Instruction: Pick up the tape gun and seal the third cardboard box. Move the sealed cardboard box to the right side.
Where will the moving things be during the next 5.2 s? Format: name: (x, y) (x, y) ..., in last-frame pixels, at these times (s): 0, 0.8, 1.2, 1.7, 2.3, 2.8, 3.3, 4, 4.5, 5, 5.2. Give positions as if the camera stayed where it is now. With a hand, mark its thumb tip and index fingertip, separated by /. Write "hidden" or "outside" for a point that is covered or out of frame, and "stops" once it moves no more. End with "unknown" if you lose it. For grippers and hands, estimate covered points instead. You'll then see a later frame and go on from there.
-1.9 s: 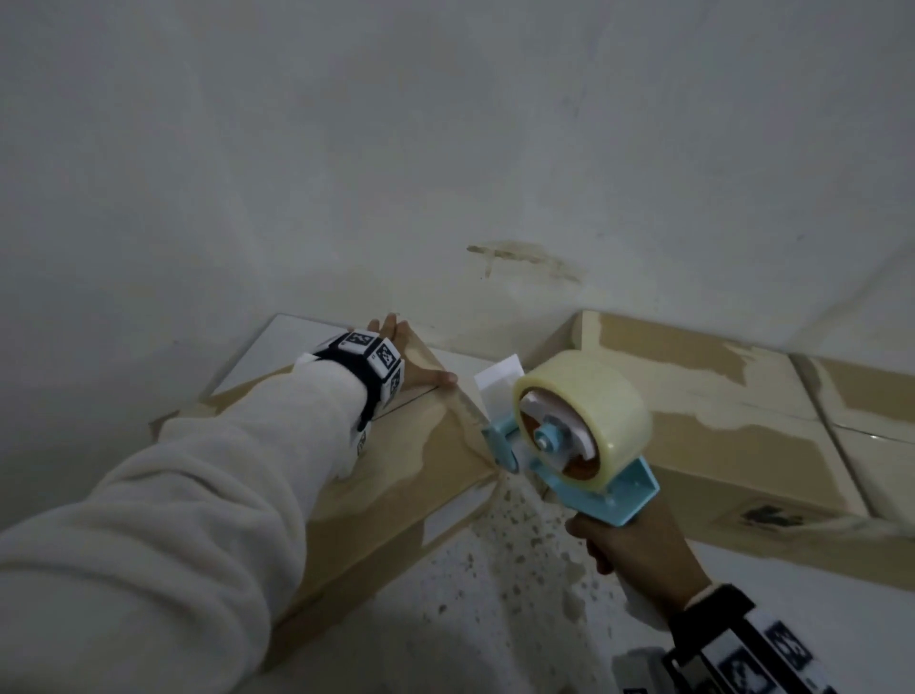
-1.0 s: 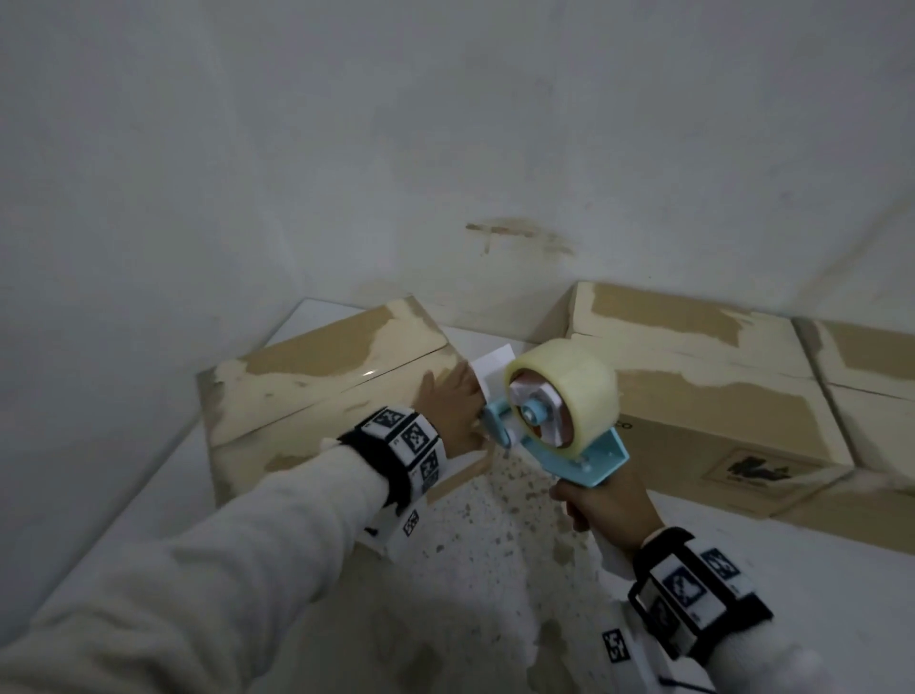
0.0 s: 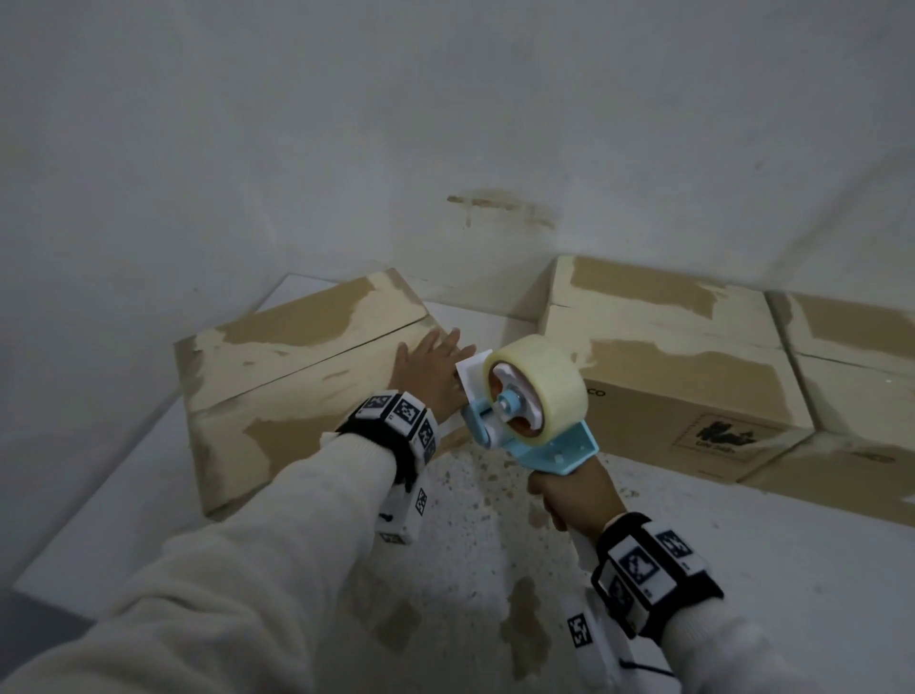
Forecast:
light blue tape gun with clear tape roll: (529, 402) (531, 399) (562, 471) (539, 556) (549, 547) stops
cardboard box with white label: (307, 384) (307, 384) (307, 384) (307, 384) (345, 402) (341, 399) (330, 383) (342, 405) (348, 393) stops
left hand: (475, 382)/(472, 342) (471, 382)/(465, 337) (481, 380)/(453, 328) (508, 419)/(480, 359) (470, 409)/(430, 351) (265, 430)/(224, 394) (233, 385)/(229, 353) (240, 385)/(254, 328) (259, 310)/(269, 314) (268, 299)/(267, 270) (265, 297)/(287, 299)
right hand: (534, 486)/(544, 484) (536, 488)/(547, 488) (585, 532)/(589, 525) (589, 565)/(574, 519) (566, 454)/(550, 437) (452, 398)/(468, 360) (462, 396)/(464, 368) (465, 383)/(461, 369) (476, 313)/(466, 312) (475, 306)/(463, 294) (462, 306)/(441, 309)

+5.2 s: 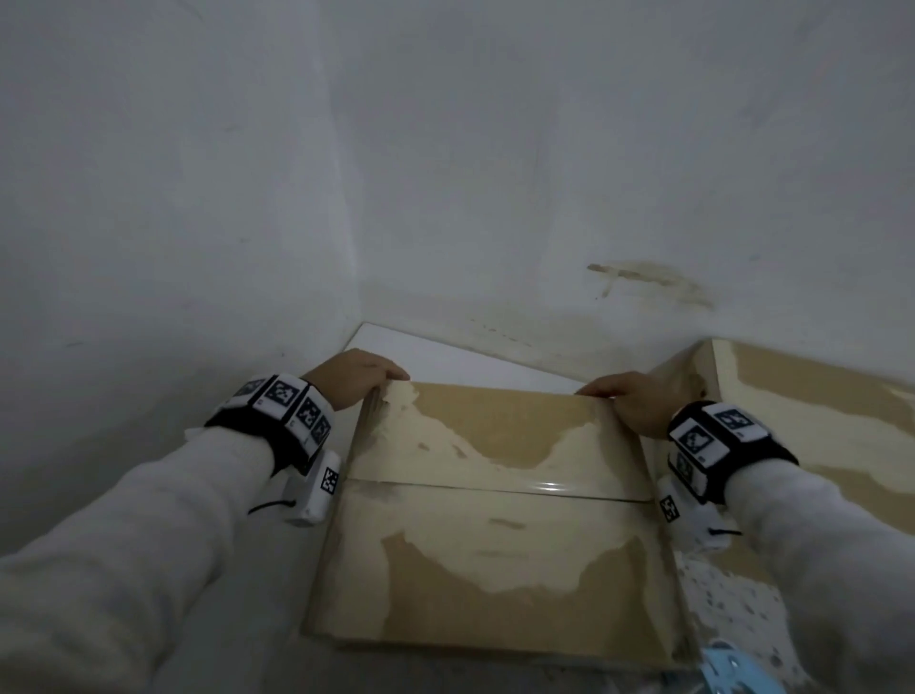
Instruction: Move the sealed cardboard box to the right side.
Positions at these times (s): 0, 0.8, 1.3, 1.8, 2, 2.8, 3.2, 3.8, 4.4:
cardboard box with white label: (496, 518) (496, 518) (496, 518) (501, 530) (502, 505) (504, 446) (505, 457) (508, 464) (514, 479)
left hand: (378, 377)/(398, 376) (386, 406)/(397, 398) (391, 407)/(393, 384) (400, 492)/(358, 426) (410, 462)/(381, 403) (403, 452)/(387, 407) (396, 458)/(379, 418) (335, 490)/(358, 481) (330, 486)/(333, 510)
right hand: (617, 402)/(580, 398) (628, 413)/(623, 400) (610, 415)/(623, 391) (632, 510)/(649, 465) (621, 476)/(646, 441) (630, 470)/(645, 441) (622, 496)/(628, 463) (659, 567)/(642, 513) (660, 553)/(684, 567)

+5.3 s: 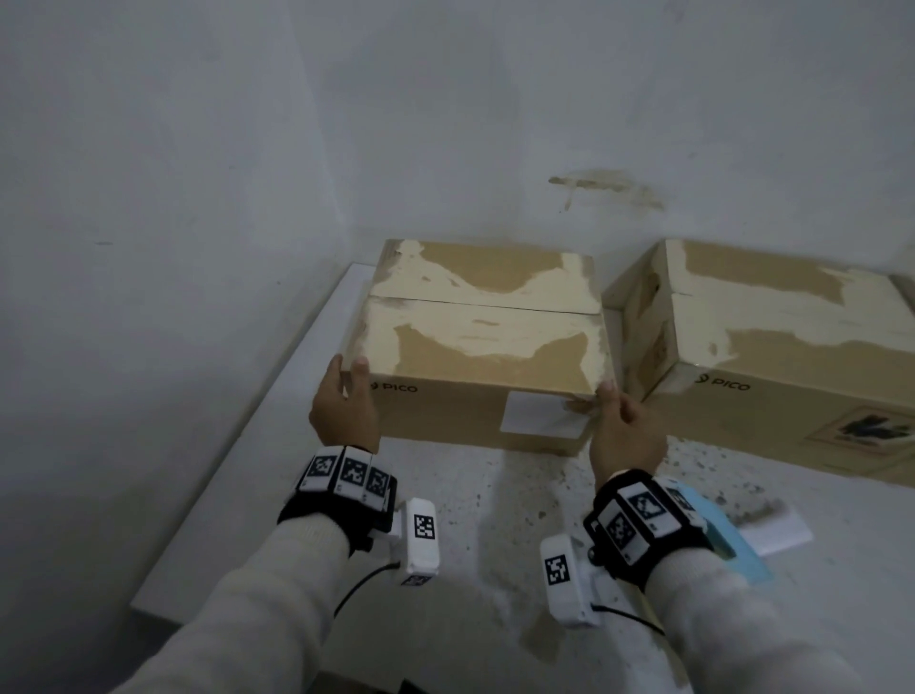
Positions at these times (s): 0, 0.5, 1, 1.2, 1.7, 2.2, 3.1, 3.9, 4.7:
cardboard box with white label: (482, 342) (482, 342) (482, 342) (482, 342) (482, 358) (482, 358) (486, 356) (526, 323) (554, 297)
left hand: (354, 358)/(341, 358) (352, 359)/(341, 343) (359, 347)/(353, 340) (362, 349)/(360, 335) (379, 340)/(372, 319) (393, 341)/(371, 308) (432, 342)/(409, 298) (505, 382)/(480, 295) (525, 350)/(504, 278)
right hand: (611, 381)/(594, 402) (612, 377)/(619, 377) (602, 360)/(601, 361) (606, 361)/(614, 385) (600, 366)/(581, 369) (587, 358)/(610, 323) (542, 352)/(572, 313) (555, 371)/(567, 337) (595, 356)/(604, 317)

